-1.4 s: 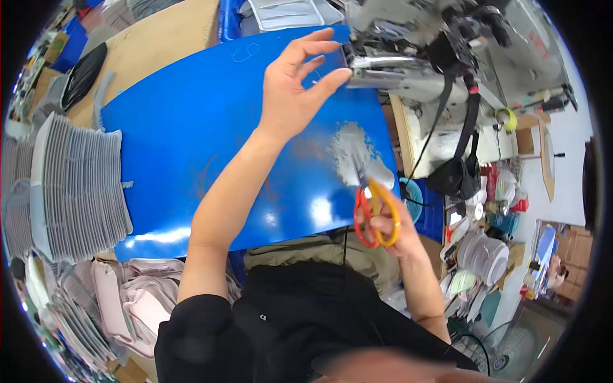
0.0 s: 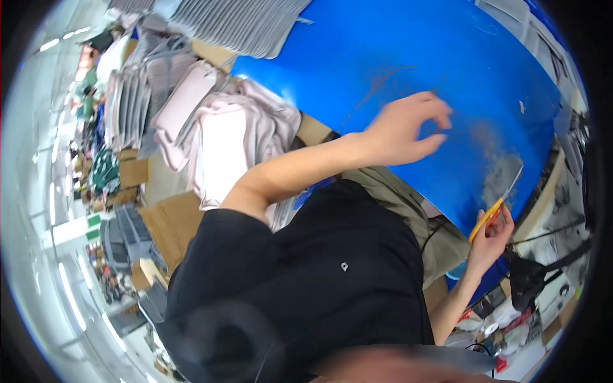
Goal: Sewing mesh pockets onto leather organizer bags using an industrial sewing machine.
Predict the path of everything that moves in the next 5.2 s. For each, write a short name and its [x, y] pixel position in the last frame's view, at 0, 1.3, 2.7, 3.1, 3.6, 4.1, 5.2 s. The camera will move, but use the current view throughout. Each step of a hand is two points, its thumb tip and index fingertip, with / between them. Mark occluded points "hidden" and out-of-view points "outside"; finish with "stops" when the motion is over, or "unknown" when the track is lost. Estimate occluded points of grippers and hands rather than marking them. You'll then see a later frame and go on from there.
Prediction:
scissors with red and yellow handles: [497, 205] [505, 183] stops
pink leather bag shell: [230, 148] [402, 162] [438, 141] [421, 131] [430, 103] [436, 97] [453, 133]
grey mesh pocket panel: hidden outside [389, 213] [386, 207] [400, 163] [403, 152] [429, 189]
left hand: [439, 142]/[444, 128] [344, 21]/outside [420, 141]/[433, 132] [385, 117]/[379, 119] [401, 85]/[399, 80] [409, 72]/[407, 69] [438, 110]/[429, 106]
right hand: [482, 212]/[502, 205] [446, 122]/[452, 129] [427, 183]/[438, 165] [425, 178]/[431, 185] [444, 137]/[450, 143] [446, 127]/[451, 129] [473, 190]/[488, 211]

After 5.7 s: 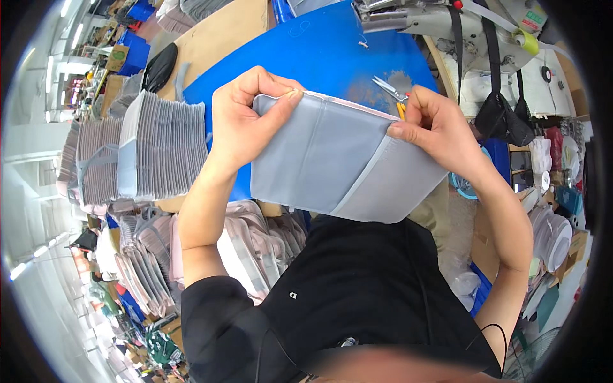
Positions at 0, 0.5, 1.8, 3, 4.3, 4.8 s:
pink leather bag shell: [345, 103] [347, 35] hidden [368, 80] [338, 64] [277, 46]
grey mesh pocket panel: [343, 158] [323, 95] [313, 73] [328, 40] [317, 35] [293, 0]
left hand: [295, 95]/[286, 99] [313, 6]/[306, 6] outside [362, 72]/[369, 64] [338, 85]/[335, 73] [353, 68]/[355, 64]
right hand: [390, 130]/[418, 133] [369, 75]/[370, 84] [366, 26]/[357, 33] [370, 64]/[363, 58] [355, 19]/[352, 26] [350, 41]/[354, 42]

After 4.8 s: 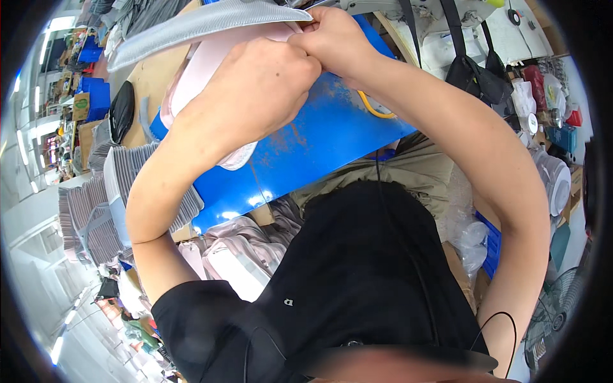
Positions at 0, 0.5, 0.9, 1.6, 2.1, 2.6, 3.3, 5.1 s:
pink leather bag shell: [211, 81] [288, 59] [266, 89] [282, 88] [315, 101] [310, 112] [328, 90] [259, 59]
grey mesh pocket panel: [211, 27] [206, 38] [238, 31] [208, 28] [230, 48] [230, 50] [264, 64] [222, 76]
left hand: [293, 82]/[294, 77] [286, 66]/[300, 40] [211, 57]/[265, 29] [240, 57]/[275, 24] [274, 61]/[284, 25] [289, 50]/[290, 25] [321, 95]/[327, 55] [278, 92]/[293, 66]
right hand: [285, 47]/[292, 44] [297, 44]/[291, 36] [297, 47]/[287, 35] [293, 32]/[289, 29] [299, 41]/[294, 30] [297, 44]/[292, 34] [316, 64]/[308, 48] [286, 36]/[293, 29]

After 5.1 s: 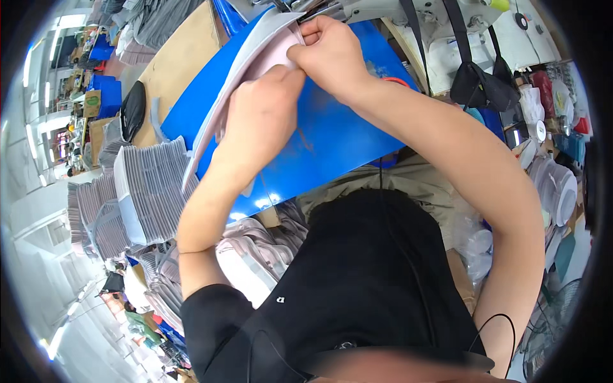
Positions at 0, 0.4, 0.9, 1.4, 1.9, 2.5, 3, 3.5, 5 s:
pink leather bag shell: [266, 65] [280, 99] [258, 109] [304, 134] [360, 127] [347, 94] [331, 66] hidden [267, 75]
grey mesh pocket panel: [230, 81] [247, 75] [255, 43] [237, 100] [264, 112] [300, 101] [276, 89] [250, 54] [223, 37]
left hand: [284, 97]/[299, 72] [258, 70]/[271, 23] [231, 53]/[276, 31] [275, 64]/[282, 33] [310, 58]/[298, 38] [357, 156]/[359, 144] [342, 137]/[347, 127] [305, 76]/[310, 63] [223, 63]/[280, 24]
right hand: [292, 43]/[299, 35] [300, 50]/[292, 36] [303, 50]/[297, 41] [299, 40]/[297, 33] [307, 57]/[300, 44] [367, 144]/[359, 124] [352, 113]/[342, 104] [313, 56]/[303, 51] [293, 45]/[297, 45]

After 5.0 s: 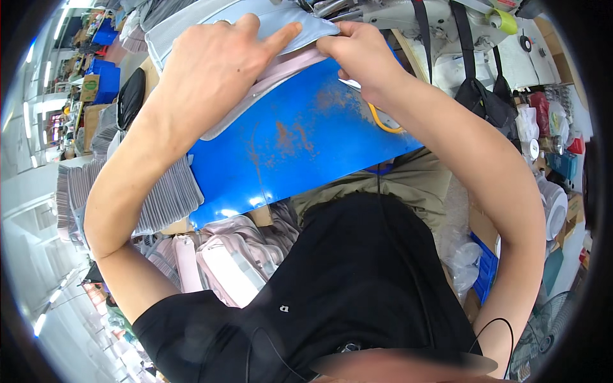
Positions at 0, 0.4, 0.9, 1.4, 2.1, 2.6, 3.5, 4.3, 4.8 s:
pink leather bag shell: [283, 71] [295, 65] [269, 88] [266, 88] [307, 110] [337, 116] [332, 78] [343, 89] [319, 69]
grey mesh pocket panel: [244, 27] [231, 23] [255, 30] [265, 28] [227, 56] [232, 78] [288, 51] [275, 66] [253, 57]
left hand: [242, 52]/[303, 22] [252, 52]/[311, 23] [235, 60]/[294, 38] [229, 47]/[281, 28] [281, 61]/[279, 47] [298, 72]/[297, 56] [320, 101]/[309, 52] [333, 82]/[336, 77] [315, 46]/[321, 37]
right hand: [311, 45]/[313, 45] [313, 38]/[318, 38] [319, 47]/[316, 35] [316, 42]/[314, 36] [315, 38]/[319, 37] [322, 51]/[319, 43] [351, 90]/[343, 51] [339, 76]/[329, 65] [319, 40]/[312, 35]

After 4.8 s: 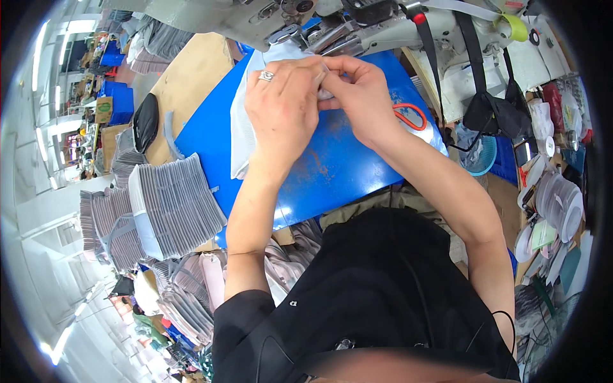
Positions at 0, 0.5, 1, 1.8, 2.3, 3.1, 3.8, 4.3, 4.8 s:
pink leather bag shell: [319, 103] [298, 86] [289, 106] [284, 92] [274, 198] [377, 155] [317, 145] [288, 136] [286, 132]
grey mesh pocket panel: [251, 101] [274, 86] [255, 97] [244, 106] [213, 143] [317, 149] [311, 140] [285, 132] [284, 128]
left hand: [312, 81]/[316, 72] [279, 109]/[270, 65] [254, 112]/[289, 80] [249, 91]/[283, 63] [280, 101]/[297, 68] [328, 89]/[313, 63] [251, 138]/[244, 127] [221, 121]/[216, 110] [215, 121]/[212, 109]
right hand: [315, 72]/[308, 66] [309, 78]/[312, 64] [316, 83]/[314, 65] [311, 72]/[312, 66] [309, 65]/[311, 66] [321, 67]/[315, 60] [345, 105]/[329, 95] [328, 69]/[312, 66] [393, 51]/[378, 54]

